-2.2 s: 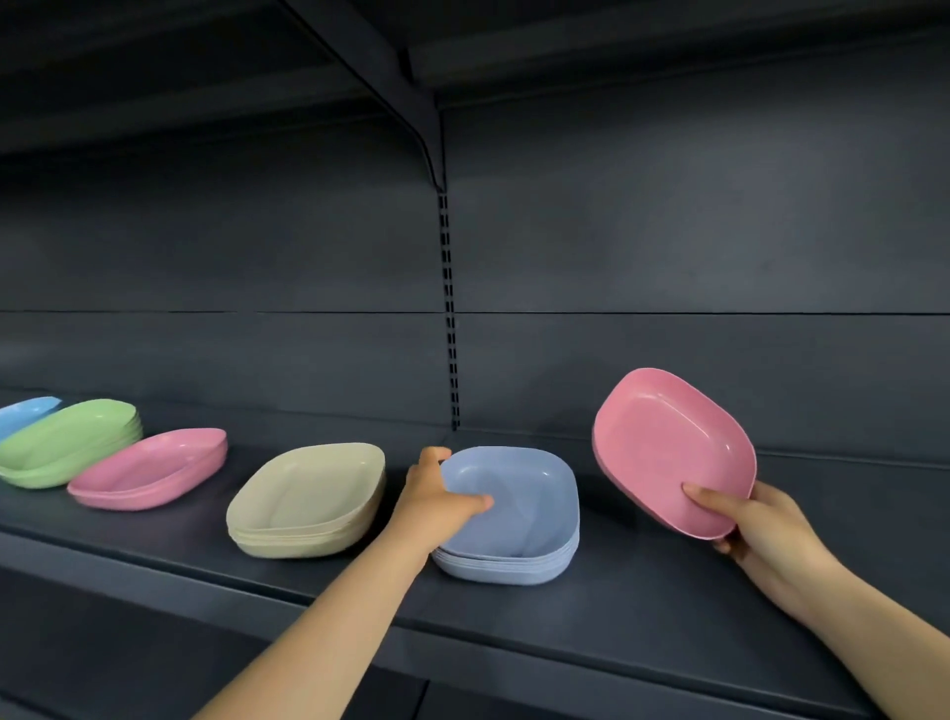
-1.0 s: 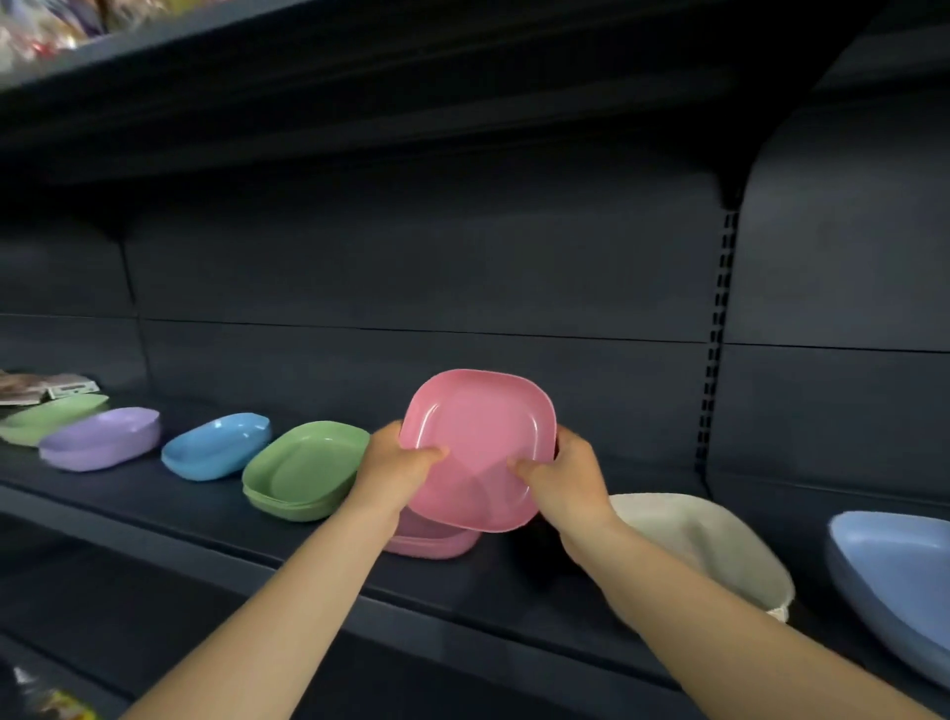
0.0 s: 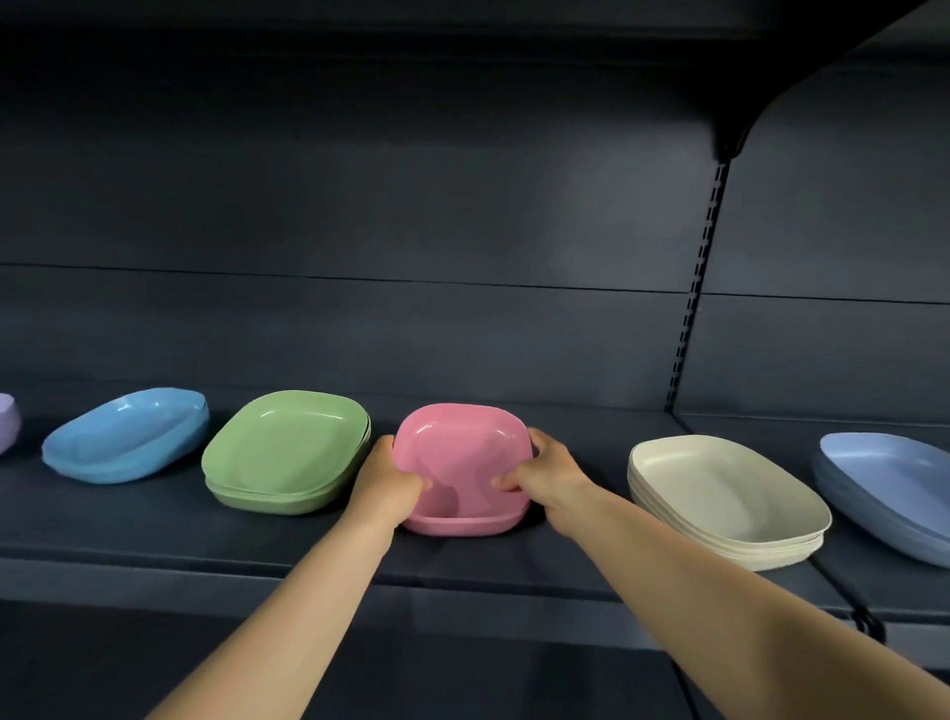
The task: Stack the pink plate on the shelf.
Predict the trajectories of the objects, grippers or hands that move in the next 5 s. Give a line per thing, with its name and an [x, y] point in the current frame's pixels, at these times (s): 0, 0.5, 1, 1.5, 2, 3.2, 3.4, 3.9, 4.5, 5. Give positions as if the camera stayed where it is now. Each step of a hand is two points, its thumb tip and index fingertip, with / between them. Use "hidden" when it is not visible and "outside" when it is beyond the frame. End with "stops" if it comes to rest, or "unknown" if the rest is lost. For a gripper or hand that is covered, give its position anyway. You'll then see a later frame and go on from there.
pink plate: [462, 462] [493, 469] [493, 469] [493, 469] [493, 469] [493, 469] [493, 469] [493, 469] hidden hidden
pink plate: hidden hidden outside outside outside outside outside outside [750, 503] [479, 440]
left hand: [422, 479]/[419, 447] [479, 440]/[453, 379] outside/[948, 374] outside outside outside outside outside [636, 485]/[664, 467] [421, 435]/[421, 432]
right hand: [497, 490]/[505, 440] [549, 437]/[566, 398] outside outside outside outside outside outside [710, 452]/[701, 417] [502, 428]/[501, 409]

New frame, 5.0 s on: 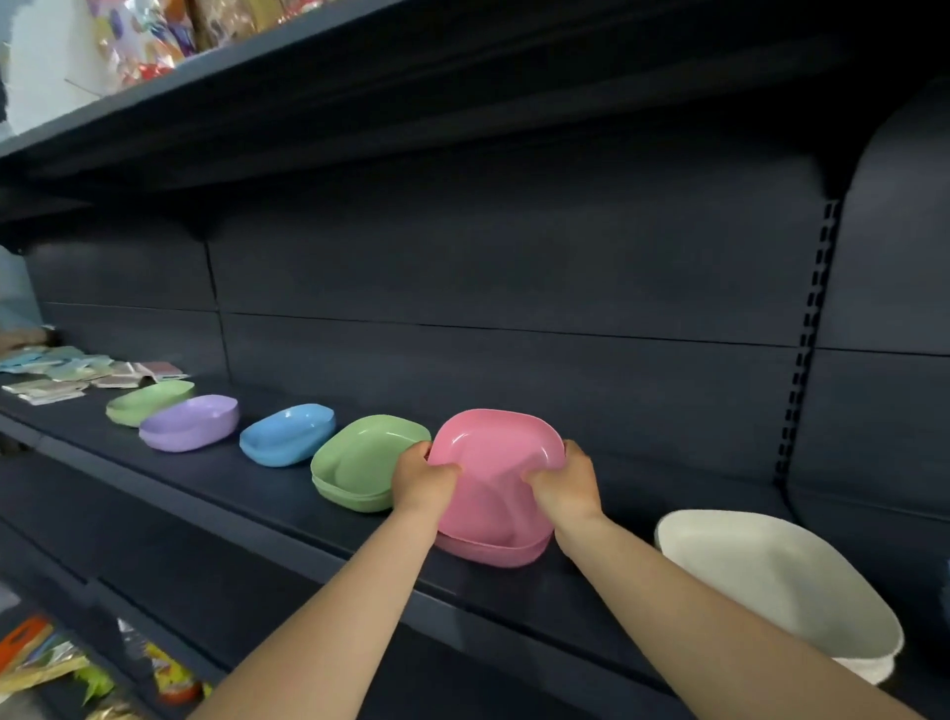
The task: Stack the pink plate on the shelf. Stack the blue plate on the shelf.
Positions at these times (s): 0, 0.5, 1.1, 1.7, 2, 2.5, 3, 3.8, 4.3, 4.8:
left hand: [456, 466]/[456, 463] [455, 482]/[452, 443] [748, 474]/[731, 418] outside/[933, 565] outside outside outside outside outside outside
right hand: [533, 472]/[539, 453] [523, 501]/[549, 462] [849, 493]/[853, 422] outside outside outside outside outside outside outside

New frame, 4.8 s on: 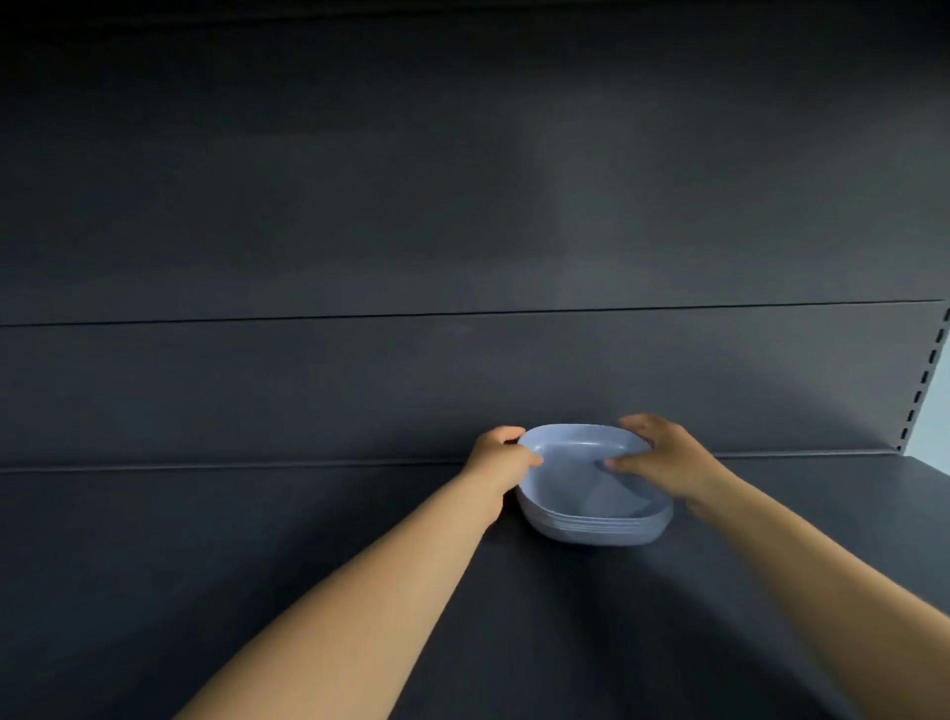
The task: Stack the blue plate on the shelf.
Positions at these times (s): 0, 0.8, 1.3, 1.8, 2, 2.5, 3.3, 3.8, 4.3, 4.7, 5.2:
stack of off-white plates: outside outside outside outside outside outside [300, 500] [416, 476] [421, 477] [418, 476] [407, 476]
left hand: [538, 462]/[527, 430] outside outside outside outside outside [265, 502]/[280, 458] [379, 489]/[393, 445] [385, 489]/[391, 448] [383, 490]/[391, 451] [290, 457]/[300, 416]
right hand: [605, 467]/[614, 431] outside outside outside outside outside [335, 500]/[366, 452] [454, 487]/[451, 439] [452, 493]/[455, 438] [455, 492]/[446, 446] [364, 454]/[404, 394]

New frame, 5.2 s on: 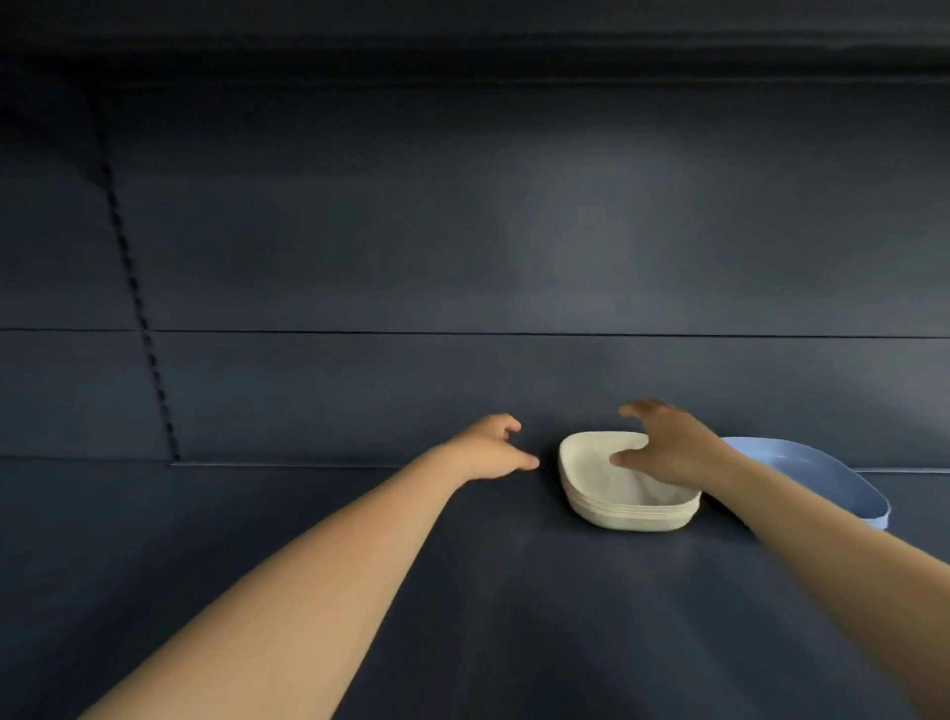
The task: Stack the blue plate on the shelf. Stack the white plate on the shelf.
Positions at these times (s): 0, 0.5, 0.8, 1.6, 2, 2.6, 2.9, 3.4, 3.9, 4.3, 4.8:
stack of pink plates: outside outside outside outside outside outside [66, 501] [430, 481] [471, 477] stops
left hand: [539, 457]/[518, 422] [44, 492]/[89, 424] outside outside outside outside [67, 480]/[84, 462] [409, 474]/[399, 462] [446, 477]/[439, 449] [440, 480]/[444, 438] [442, 479]/[442, 440]
right hand: [606, 457]/[619, 405] [145, 492]/[203, 404] outside outside outside outside [83, 502]/[149, 472] [451, 488]/[467, 459] [494, 491]/[498, 466] [493, 490]/[497, 444] [491, 490]/[483, 463]

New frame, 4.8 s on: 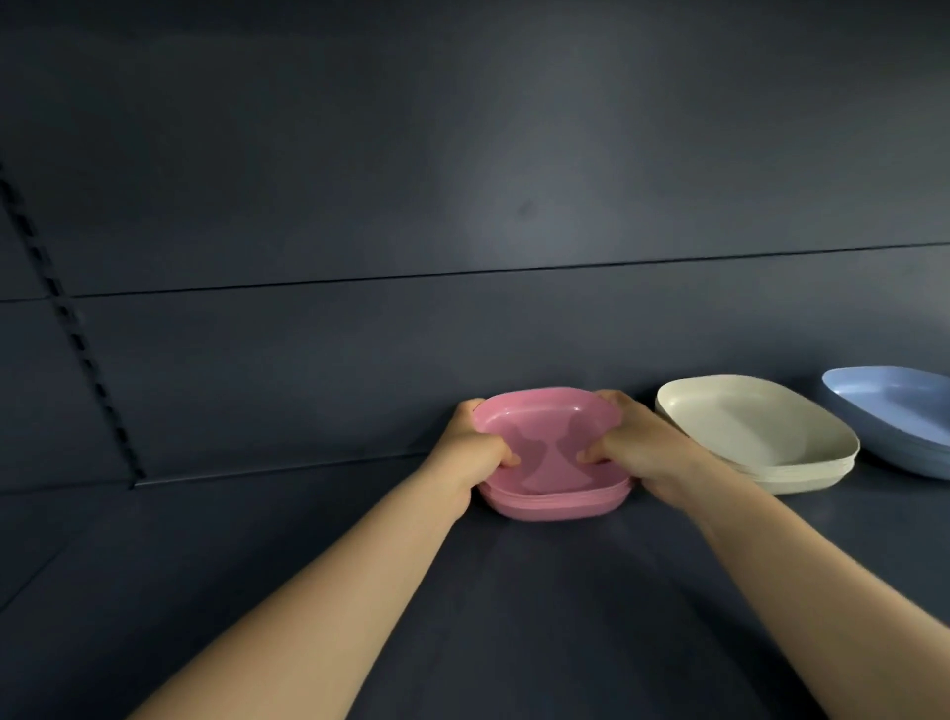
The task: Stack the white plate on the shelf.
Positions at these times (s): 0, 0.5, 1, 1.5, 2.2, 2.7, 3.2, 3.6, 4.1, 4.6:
stack of pink plates: [552, 453] [529, 444] stops
stack of green plates: outside outside outside outside outside outside outside [15, 574] [327, 488] [347, 476]
left hand: [515, 456]/[502, 407] [316, 439]/[317, 379] outside outside outside outside outside [83, 530]/[91, 495] [324, 488]/[320, 457] [332, 479]/[329, 459]
right hand: [584, 462]/[572, 430] [417, 448]/[441, 359] outside outside outside outside outside [117, 563]/[173, 499] [376, 498]/[381, 456] [385, 488]/[393, 451]

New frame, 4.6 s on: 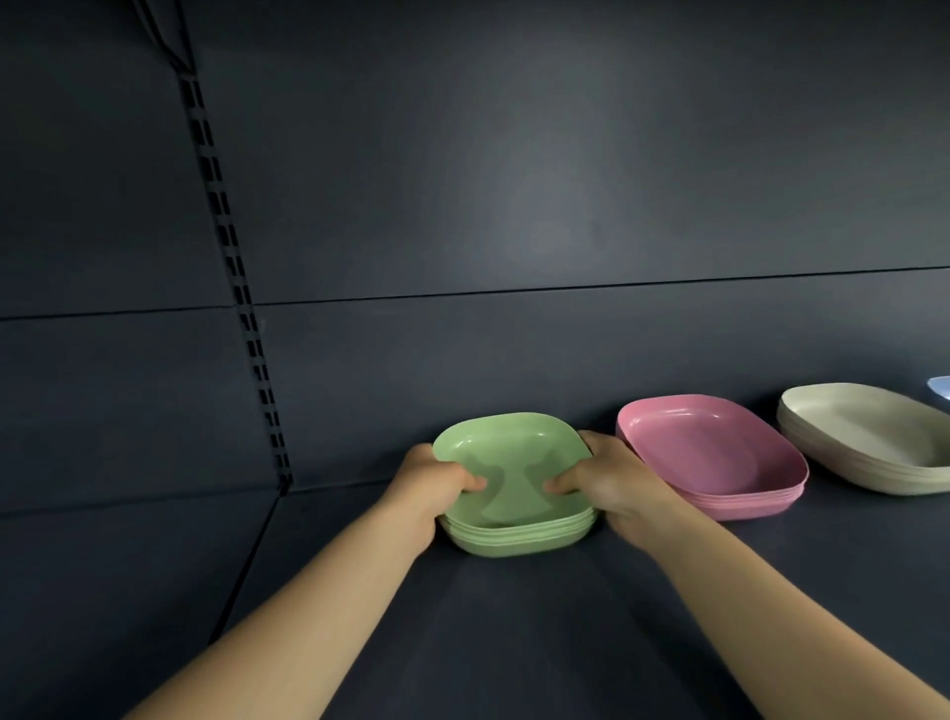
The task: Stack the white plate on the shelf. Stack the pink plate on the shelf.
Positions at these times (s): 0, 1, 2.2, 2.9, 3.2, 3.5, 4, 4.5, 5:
left hand: [482, 486]/[467, 467] [71, 498]/[128, 406] outside outside outside outside outside outside/[416, 700] outside/[493, 645]
right hand: [547, 494]/[541, 458] [241, 491]/[312, 376] outside outside outside outside outside outside [600, 705]/[623, 668]

